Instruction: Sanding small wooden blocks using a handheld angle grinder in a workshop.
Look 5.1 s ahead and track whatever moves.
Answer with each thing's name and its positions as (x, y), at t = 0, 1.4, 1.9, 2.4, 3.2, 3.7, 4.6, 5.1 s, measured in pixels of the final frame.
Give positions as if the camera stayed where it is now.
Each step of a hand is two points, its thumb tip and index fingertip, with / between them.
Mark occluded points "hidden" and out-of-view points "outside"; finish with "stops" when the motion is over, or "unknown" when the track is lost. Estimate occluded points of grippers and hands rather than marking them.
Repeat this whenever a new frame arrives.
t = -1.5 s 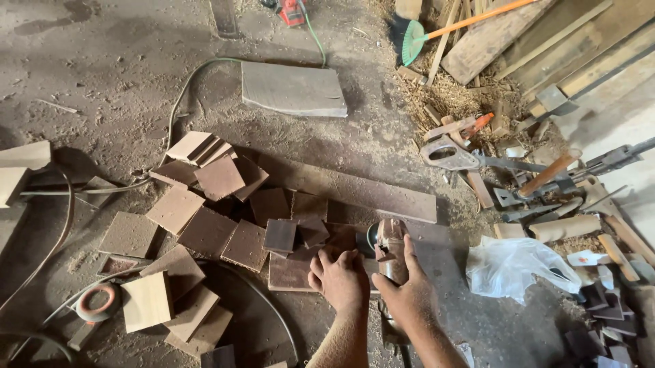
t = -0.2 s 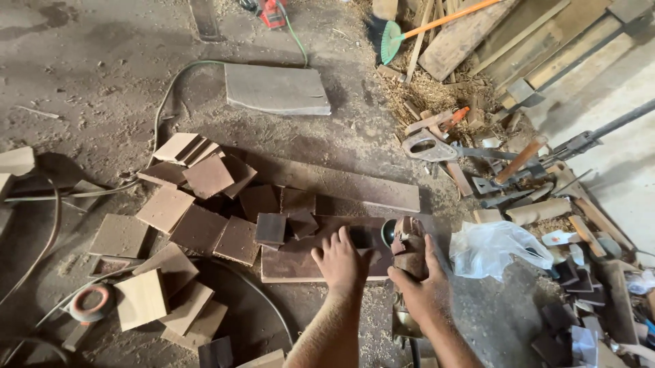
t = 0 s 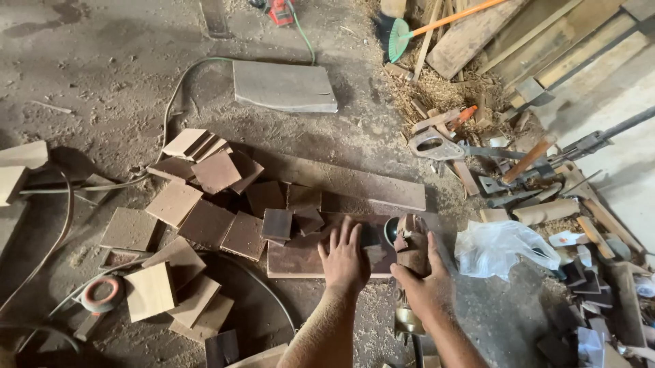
angle grinder: (410, 251) (387, 244) (397, 248) (382, 242) (384, 241) (393, 249) (419, 250) (410, 251)
left hand: (363, 255)/(357, 224) (363, 255)/(344, 230) (374, 248)/(346, 228) (362, 253)/(343, 227) (363, 253)/(342, 227) (362, 252)/(342, 224) (376, 253)/(346, 226) (373, 265)/(362, 247)
right hand: (395, 270)/(435, 235) (374, 262)/(407, 223) (382, 265)/(418, 229) (367, 259)/(400, 220) (371, 259)/(404, 219) (377, 269)/(411, 229) (400, 266)/(441, 235) (395, 270)/(432, 233)

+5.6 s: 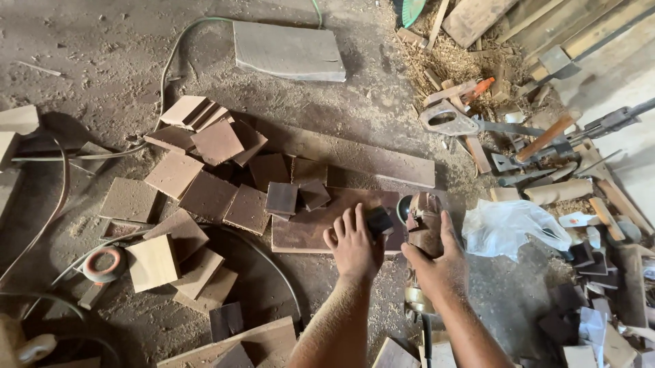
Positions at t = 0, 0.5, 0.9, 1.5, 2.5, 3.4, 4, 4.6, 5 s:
angle grinder: (425, 232) (406, 236) (404, 234) (399, 235) (440, 222) outside (615, 309) (518, 270) (426, 227)
small dark wooden block: (378, 221) (372, 222) (373, 222) (371, 223) (375, 216) (503, 144) (408, 198) (367, 226) (364, 217)
left hand: (384, 233)/(356, 206) (379, 236)/(362, 214) (379, 235)/(363, 215) (372, 230)/(362, 215) (376, 234)/(360, 209) (487, 173)/(461, 122) (401, 200)/(386, 179) (370, 247)/(354, 225) (377, 267)/(363, 230)
right hand: (406, 250)/(447, 214) (392, 255)/(427, 214) (391, 252)/(424, 211) (386, 256)/(418, 213) (407, 229)/(449, 194) outside (611, 325)/(610, 277) (507, 283)/(527, 236) (410, 246)/(448, 192)

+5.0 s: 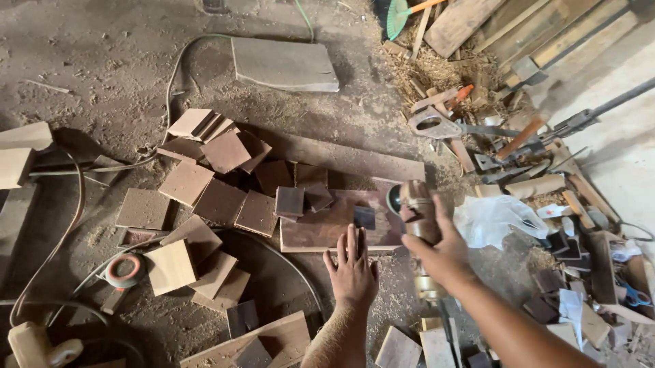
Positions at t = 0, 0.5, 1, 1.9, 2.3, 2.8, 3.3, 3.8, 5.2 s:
angle grinder: (420, 222) (393, 223) (389, 228) (381, 227) (377, 225) (378, 222) (406, 218) (418, 227) (389, 223)
left hand: (373, 263)/(359, 228) (381, 261)/(368, 230) (377, 266)/(365, 230) (370, 269)/(362, 233) (372, 273)/(367, 237) (378, 276)/(367, 235) (374, 250)/(360, 222) (378, 242)/(367, 232) (377, 259)/(361, 226)
right hand: (406, 240)/(438, 189) (382, 245)/(409, 202) (380, 251)/(403, 208) (372, 247)/(396, 206) (367, 244)/(392, 204) (370, 240)/(393, 199) (392, 233)/(426, 198) (400, 237)/(435, 209) (378, 242)/(405, 203)

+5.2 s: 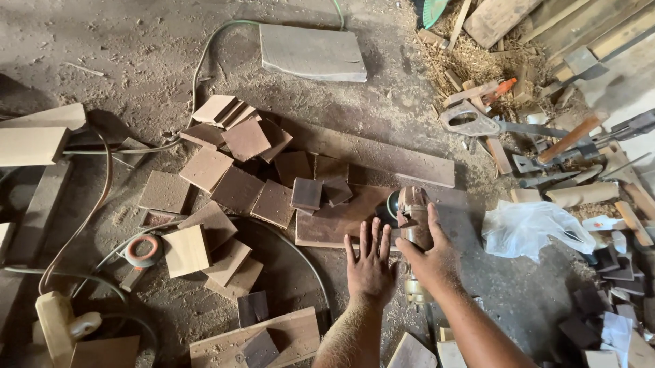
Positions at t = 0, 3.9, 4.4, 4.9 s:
small dark wooden block: (384, 214) hidden (327, 186) (327, 186)
small dark wooden block: (306, 193) hidden (371, 196) (392, 215)
left hand: (399, 261)/(385, 226) (341, 183)/(313, 161) (379, 192)/(353, 166) (383, 222)/(383, 209)

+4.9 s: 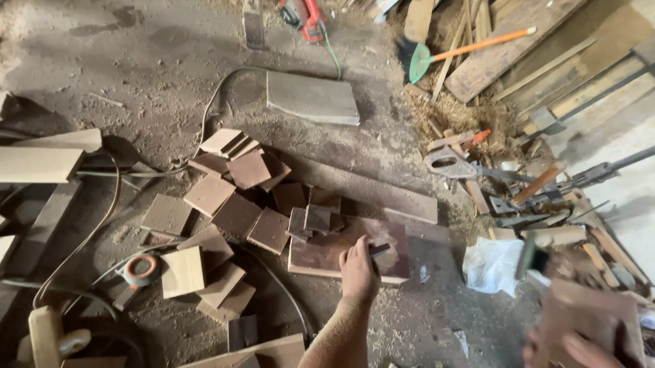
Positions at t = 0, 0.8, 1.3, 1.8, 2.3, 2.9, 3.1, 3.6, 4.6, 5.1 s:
angle grinder: hidden (417, 267) (407, 269) (410, 264) (409, 260) (416, 260) (410, 263) (426, 255) (420, 262) (437, 264)
left hand: (369, 258)/(369, 245) (379, 259)/(374, 251) (379, 258)/(373, 252) (379, 257)/(374, 250) (379, 258)/(375, 250) (379, 259)/(376, 250) (378, 259)/(375, 251) (382, 261)/(377, 251) (382, 260)/(377, 253) (380, 255)/(372, 251)

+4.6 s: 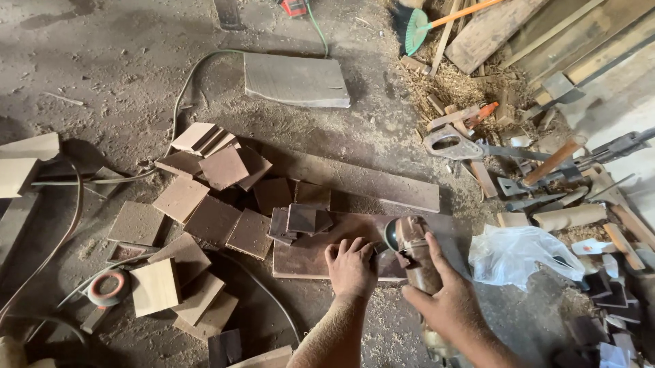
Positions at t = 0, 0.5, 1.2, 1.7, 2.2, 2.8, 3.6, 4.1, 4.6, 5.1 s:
angle grinder: (418, 258) (437, 259) (424, 259) (414, 262) (422, 257) (430, 255) (417, 261) (407, 262) (410, 260) (423, 256)
right hand: (405, 293)/(433, 230) (423, 292)/(455, 234) (412, 292)/(442, 233) (405, 298)/(429, 237) (411, 289)/(437, 230) (416, 285)/(447, 228) (407, 293)/(433, 233) (401, 298)/(423, 238) (400, 295)/(425, 234) (411, 289)/(440, 229)

